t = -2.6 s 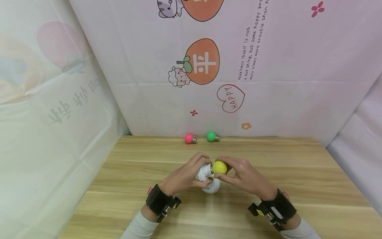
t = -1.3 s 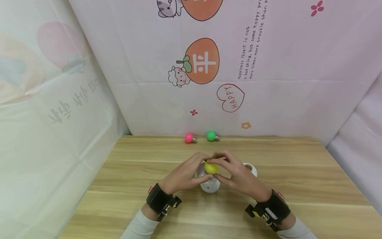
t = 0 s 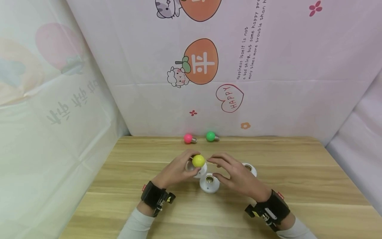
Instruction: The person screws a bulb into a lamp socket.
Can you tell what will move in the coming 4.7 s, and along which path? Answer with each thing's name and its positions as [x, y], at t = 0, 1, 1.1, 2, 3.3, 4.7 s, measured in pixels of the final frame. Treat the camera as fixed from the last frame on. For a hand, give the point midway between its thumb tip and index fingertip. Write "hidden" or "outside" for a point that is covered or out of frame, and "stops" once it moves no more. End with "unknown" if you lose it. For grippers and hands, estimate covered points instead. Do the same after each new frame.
yellow light bulb: [198, 161] [186, 158] [185, 158] stops
white lamp socket: [198, 169] [187, 167] [187, 167] [186, 167] stops
left hand: [203, 163] [191, 159] [190, 159] [188, 157] [217, 177] [213, 183]
right hand: [214, 168] [215, 169] [215, 169] [215, 170] [219, 167] [220, 162]

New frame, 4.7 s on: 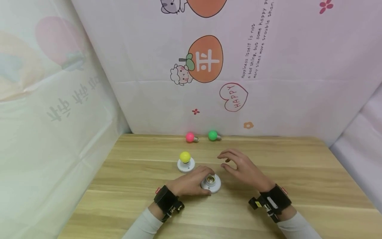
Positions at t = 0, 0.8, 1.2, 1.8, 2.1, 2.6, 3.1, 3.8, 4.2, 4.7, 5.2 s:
green light bulb: [213, 135] [213, 135] [213, 135] [212, 135] [212, 135] [213, 136] [213, 138] [215, 140] [216, 140] [217, 140] [216, 143]
right hand: [224, 162] [222, 145] [221, 143] [218, 140] [217, 139] [217, 138] [216, 138] [218, 139] [220, 139] [219, 141] [217, 144]

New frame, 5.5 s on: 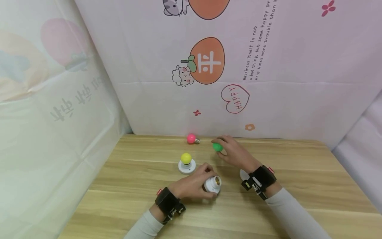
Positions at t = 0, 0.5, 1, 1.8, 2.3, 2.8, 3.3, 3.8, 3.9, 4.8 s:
white lamp socket: [213, 185] [212, 183] [211, 178] [210, 172] [209, 167] stops
green light bulb: [217, 147] [219, 151] [222, 156] [223, 158] [224, 157] [223, 158] [222, 160] [223, 161] stops
left hand: [221, 187] [220, 185] [221, 181] [218, 174] [219, 168] [218, 167] [219, 168] [219, 169] stops
right hand: [218, 148] [220, 152] [222, 157] [224, 159] stops

